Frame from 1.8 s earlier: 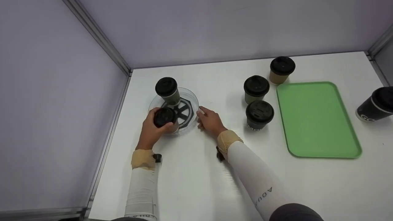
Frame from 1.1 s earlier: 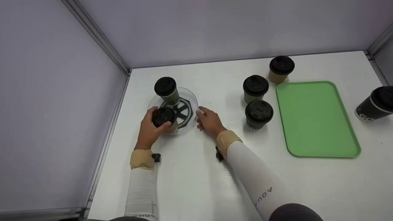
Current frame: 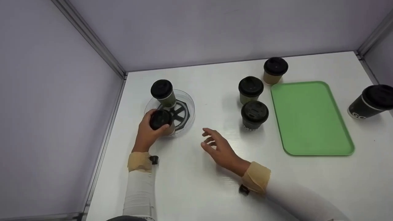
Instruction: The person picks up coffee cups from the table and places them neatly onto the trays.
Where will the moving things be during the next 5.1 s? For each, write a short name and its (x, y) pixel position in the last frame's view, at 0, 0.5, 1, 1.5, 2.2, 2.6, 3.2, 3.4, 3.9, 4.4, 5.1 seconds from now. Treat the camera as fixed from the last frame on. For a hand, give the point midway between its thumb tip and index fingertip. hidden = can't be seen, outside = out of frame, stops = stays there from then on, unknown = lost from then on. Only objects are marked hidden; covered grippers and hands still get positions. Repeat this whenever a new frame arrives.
left hand: (163, 116) (162, 117) (160, 118) (158, 119) (152, 121) (149, 121) (156, 120) (161, 121) (195, 118) (233, 118) (251, 115)
right hand: (202, 134) (247, 145) (323, 117) (357, 108) (363, 113) (349, 118) (343, 122) stops

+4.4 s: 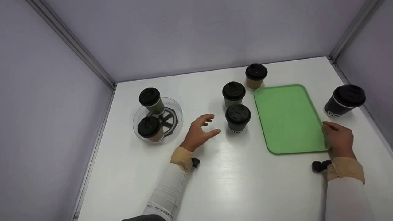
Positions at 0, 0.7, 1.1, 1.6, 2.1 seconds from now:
black coffee cup with white lettering: (238, 118) (238, 118) (239, 119) (242, 121) (255, 119)
left hand: (218, 121) (235, 117) (238, 118) (242, 120) (257, 118)

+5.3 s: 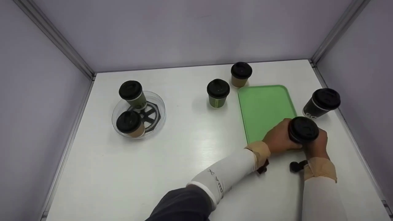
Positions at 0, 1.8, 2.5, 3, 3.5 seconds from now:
left hand: (299, 133) (295, 136) (296, 135) (291, 129) (297, 132)

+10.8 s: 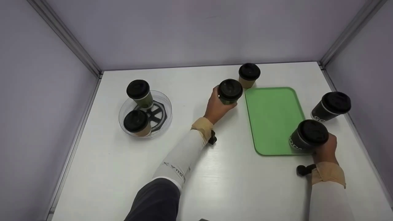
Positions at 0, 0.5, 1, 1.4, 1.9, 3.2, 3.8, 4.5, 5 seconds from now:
green paper coffee cup with black lid: (229, 93) (238, 93) (247, 97) (253, 101) (261, 108) (269, 124) (271, 129) (271, 132) (271, 134)
left hand: (229, 93) (239, 93) (249, 96) (253, 101) (261, 108) (269, 123) (271, 129) (271, 131) (270, 133)

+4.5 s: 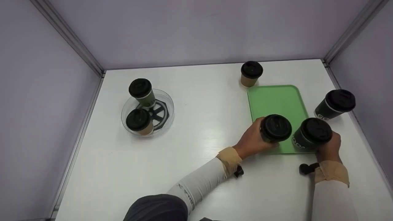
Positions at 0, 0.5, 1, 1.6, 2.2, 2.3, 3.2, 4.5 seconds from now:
left hand: (273, 130) (272, 132) (272, 133) (272, 133) (272, 133) (273, 133) (273, 133) (254, 131)

